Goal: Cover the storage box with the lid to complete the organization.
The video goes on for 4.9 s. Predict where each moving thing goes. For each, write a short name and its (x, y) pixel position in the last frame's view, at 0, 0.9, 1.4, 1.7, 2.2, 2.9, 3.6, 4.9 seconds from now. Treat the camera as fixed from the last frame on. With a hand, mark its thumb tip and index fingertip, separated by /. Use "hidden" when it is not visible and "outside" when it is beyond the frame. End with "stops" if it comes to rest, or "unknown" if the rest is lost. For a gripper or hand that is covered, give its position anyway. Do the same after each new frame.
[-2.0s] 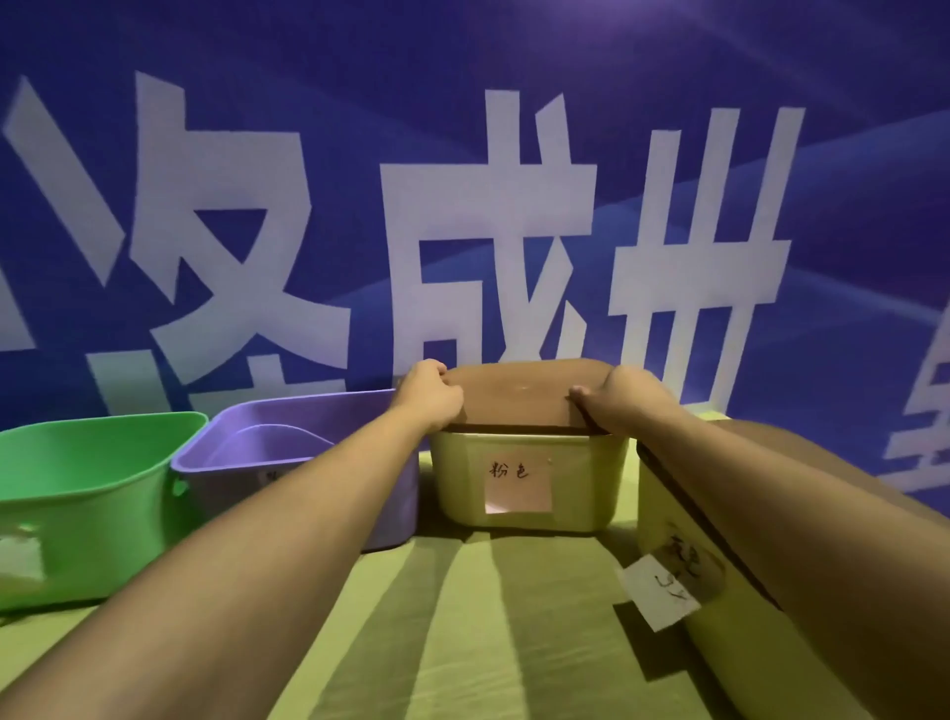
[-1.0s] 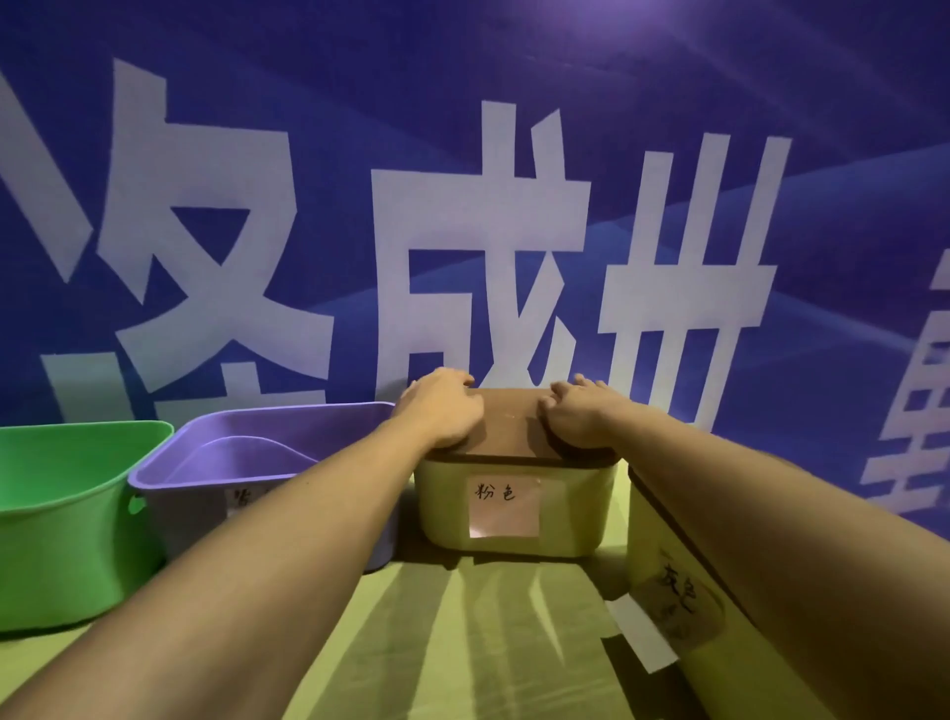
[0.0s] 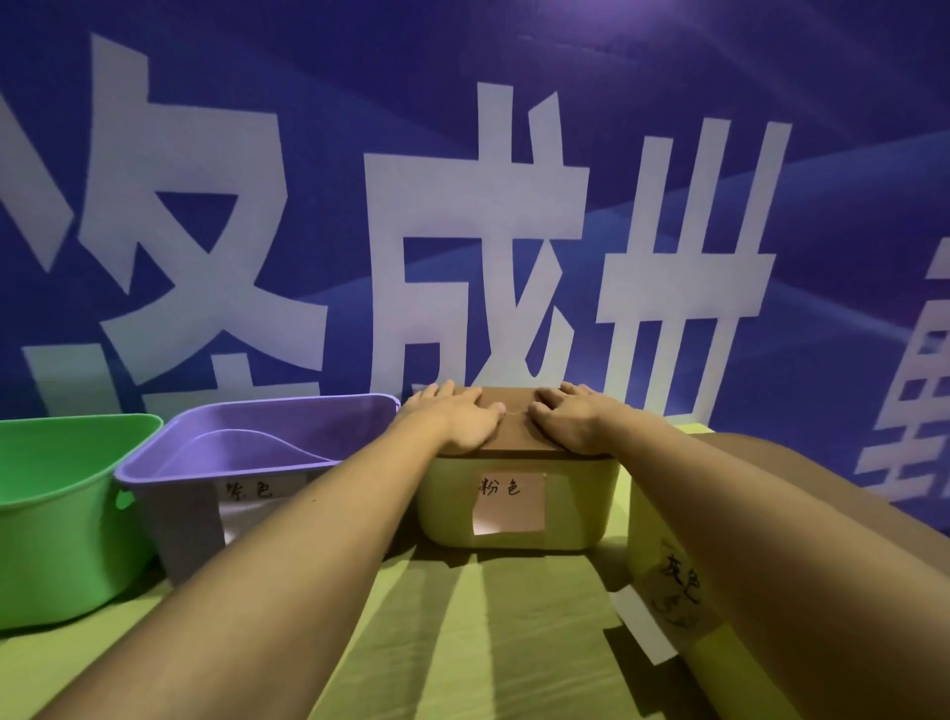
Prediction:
light pink lid: hidden outside outside outside outside (203, 428) (299, 415) (303, 425)
left hand: (500, 402)/(477, 383) outside outside outside unknown
right hand: (527, 402)/(539, 386) (174, 505)/(217, 496) outside outside outside (285, 406)/(358, 385) (336, 412)/(389, 397) (323, 392)/(371, 377)

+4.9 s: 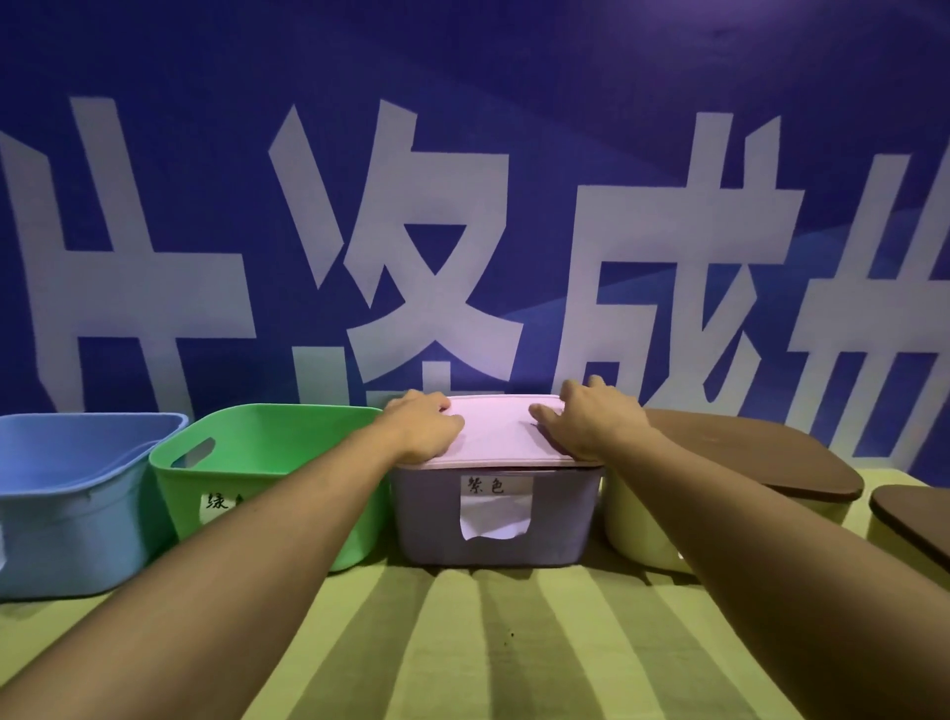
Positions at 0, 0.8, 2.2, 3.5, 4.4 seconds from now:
left hand: (450, 417)/(446, 403) (455, 401)/(425, 380) (444, 404)/(418, 404) (484, 437)/(466, 408) (485, 436)/(465, 411)
right hand: (530, 404)/(562, 392) (518, 394)/(542, 376) (508, 403)/(524, 404) (495, 433)/(523, 406) (496, 430)/(521, 416)

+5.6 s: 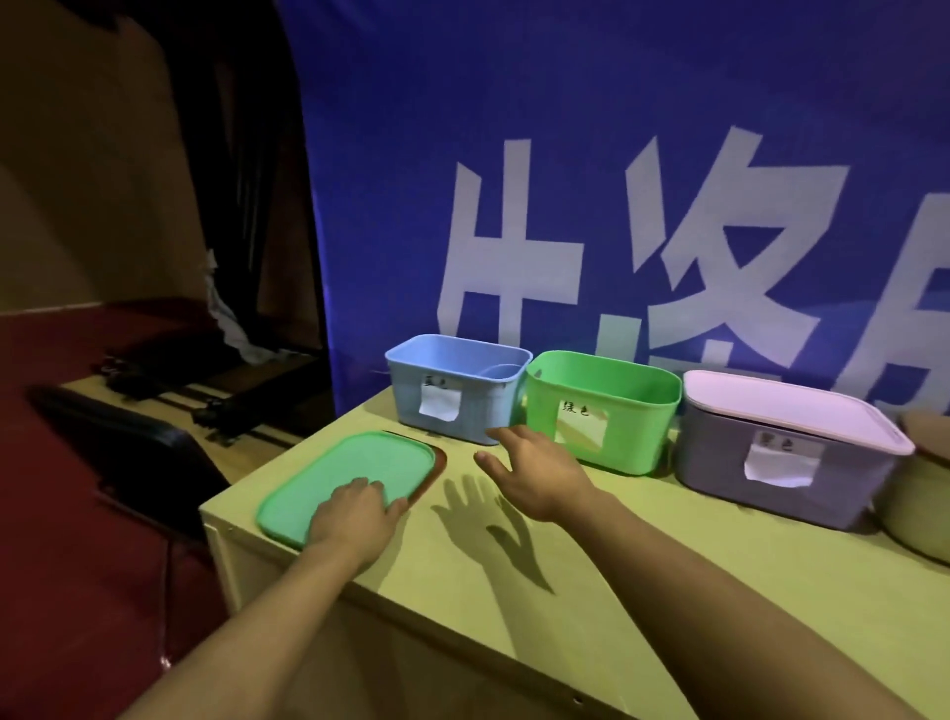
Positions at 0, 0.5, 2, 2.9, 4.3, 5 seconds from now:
light pink lid: (791, 410) (791, 410) (791, 410) (791, 410) (774, 406) (771, 407)
green lid: (344, 482) (365, 444) (606, 362) (611, 377) (603, 375) (603, 375)
left hand: (404, 492)/(380, 490) (382, 441)/(369, 449) (562, 357)/(543, 342) (603, 365)/(584, 351) (712, 423)/(725, 390) (712, 436)/(725, 388)
right hand: (477, 450)/(489, 427) (487, 444)/(500, 417) (641, 361)/(682, 355) (624, 371)/(644, 367) (755, 434)/(749, 401) (756, 437)/(751, 402)

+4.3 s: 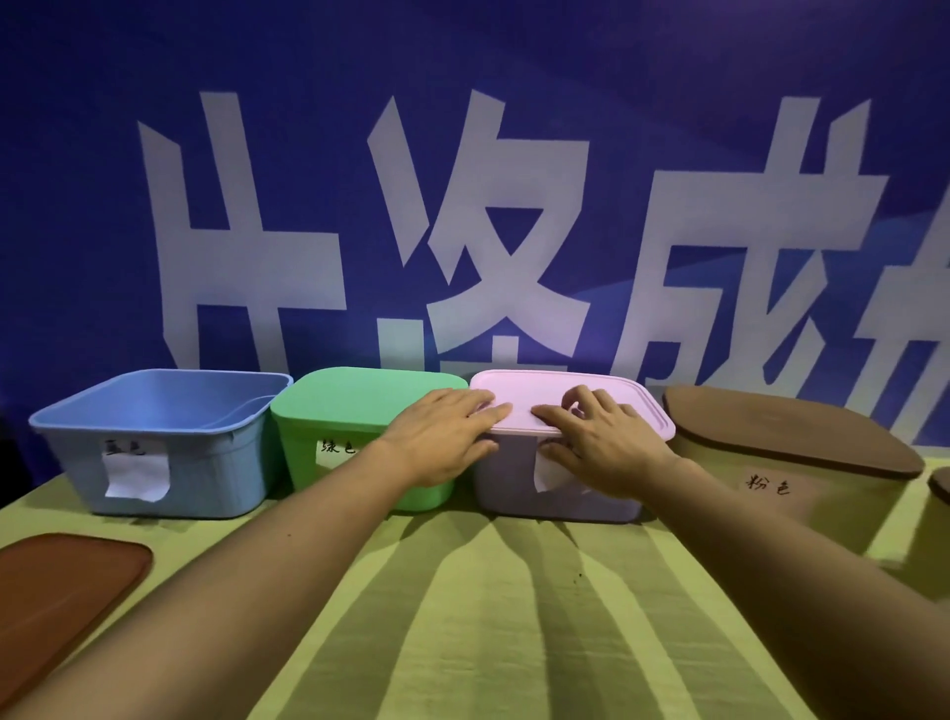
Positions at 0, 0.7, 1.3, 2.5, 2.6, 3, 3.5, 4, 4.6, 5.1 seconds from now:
orange-brown lid: (52, 601) (52, 601) (52, 601) (42, 526) (60, 511) (157, 374) (219, 394) (217, 393) (215, 404) (216, 405)
left hand: (498, 437)/(510, 394) (500, 453)/(509, 392) (479, 458)/(484, 388) outside outside outside (119, 379)/(91, 370) (105, 379)/(87, 381) (92, 388)/(83, 379) (133, 360)/(130, 370)
right hand: (541, 442)/(535, 403) (542, 446)/(538, 404) (508, 434)/(508, 390) (61, 476)/(126, 420) (83, 447)/(135, 399) (193, 353)/(226, 338) (233, 374)/(294, 358) (244, 356)/(279, 364) (238, 378)/(274, 392) (227, 370)/(258, 389)

